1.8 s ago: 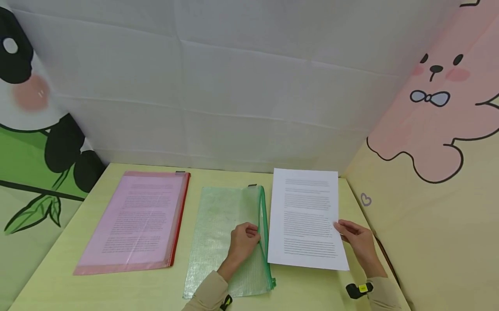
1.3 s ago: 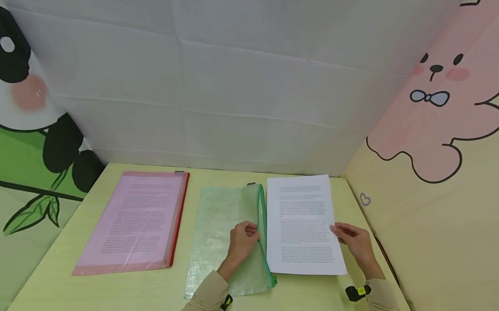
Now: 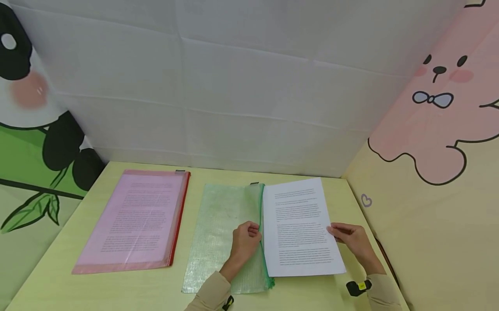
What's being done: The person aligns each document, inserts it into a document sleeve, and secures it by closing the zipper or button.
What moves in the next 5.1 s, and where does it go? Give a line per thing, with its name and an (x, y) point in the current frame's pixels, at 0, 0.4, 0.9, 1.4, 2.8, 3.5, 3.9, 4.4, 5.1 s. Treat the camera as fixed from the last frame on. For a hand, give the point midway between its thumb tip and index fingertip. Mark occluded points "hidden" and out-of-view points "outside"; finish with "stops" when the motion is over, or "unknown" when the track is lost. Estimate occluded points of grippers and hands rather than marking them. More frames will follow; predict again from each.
white printed document: (299, 226) (297, 227) (297, 227) (299, 227) (297, 228) (295, 228) (289, 228) (281, 228) (273, 228)
right hand: (322, 227) (320, 227) (319, 224) (322, 221) (320, 222) (318, 221) (312, 225) (306, 227) (297, 228)

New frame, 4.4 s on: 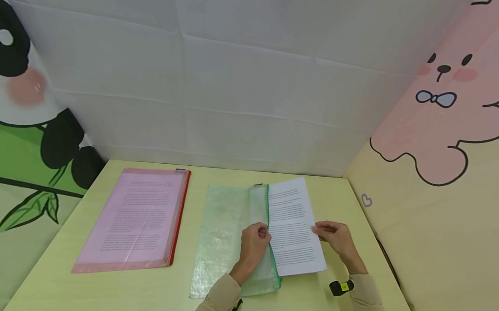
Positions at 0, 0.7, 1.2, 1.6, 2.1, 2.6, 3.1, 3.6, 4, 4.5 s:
white printed document: (281, 227) (273, 227) (266, 227) (261, 227) (253, 227) (248, 228) (244, 229) stops
right hand: (307, 226) (297, 227) (290, 227) (284, 226) (277, 226) (271, 228) (267, 230) (266, 230) (273, 232) (279, 252)

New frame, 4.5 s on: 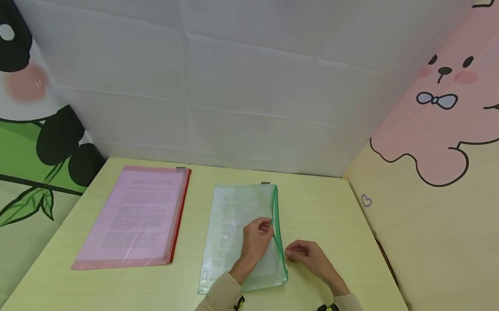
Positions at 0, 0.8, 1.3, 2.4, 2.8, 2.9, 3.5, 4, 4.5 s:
left hand: (265, 223) (264, 224) (264, 231) (270, 270) (267, 271) (267, 270) (265, 267) stops
right hand: (279, 251) (276, 269) (274, 266) (274, 259) (275, 261) (276, 261) (275, 259) (276, 249) (275, 243)

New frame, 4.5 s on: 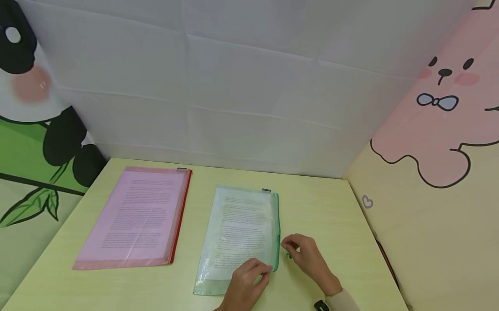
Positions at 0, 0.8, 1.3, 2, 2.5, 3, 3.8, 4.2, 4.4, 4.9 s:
white printed document: (241, 233) (242, 235) (243, 235) (245, 238) (247, 241) stops
green mesh zipper sleeve: (241, 238) (242, 239) (243, 240) (244, 243) (246, 245) stops
left hand: (263, 269) (263, 273) (263, 274) (262, 281) (262, 284) (259, 281) (261, 283) (263, 286) (266, 289) (266, 298)
right hand: (276, 244) (276, 232) (277, 224) (280, 212) (284, 206) (283, 205) (280, 221) (278, 233) stops

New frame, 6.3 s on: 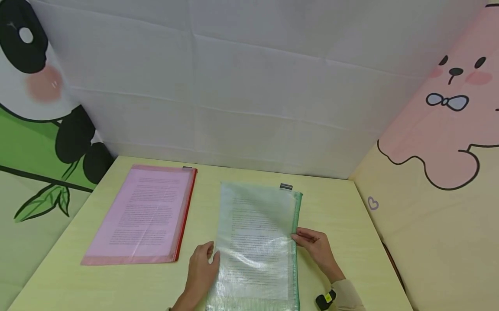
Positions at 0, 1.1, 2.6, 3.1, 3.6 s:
white printed document: (257, 243) (250, 231) (245, 218) stops
green mesh zipper sleeve: (257, 247) (251, 235) (246, 222) stops
left hand: (211, 247) (206, 234) (206, 216) stops
right hand: (286, 234) (280, 221) (271, 208) stops

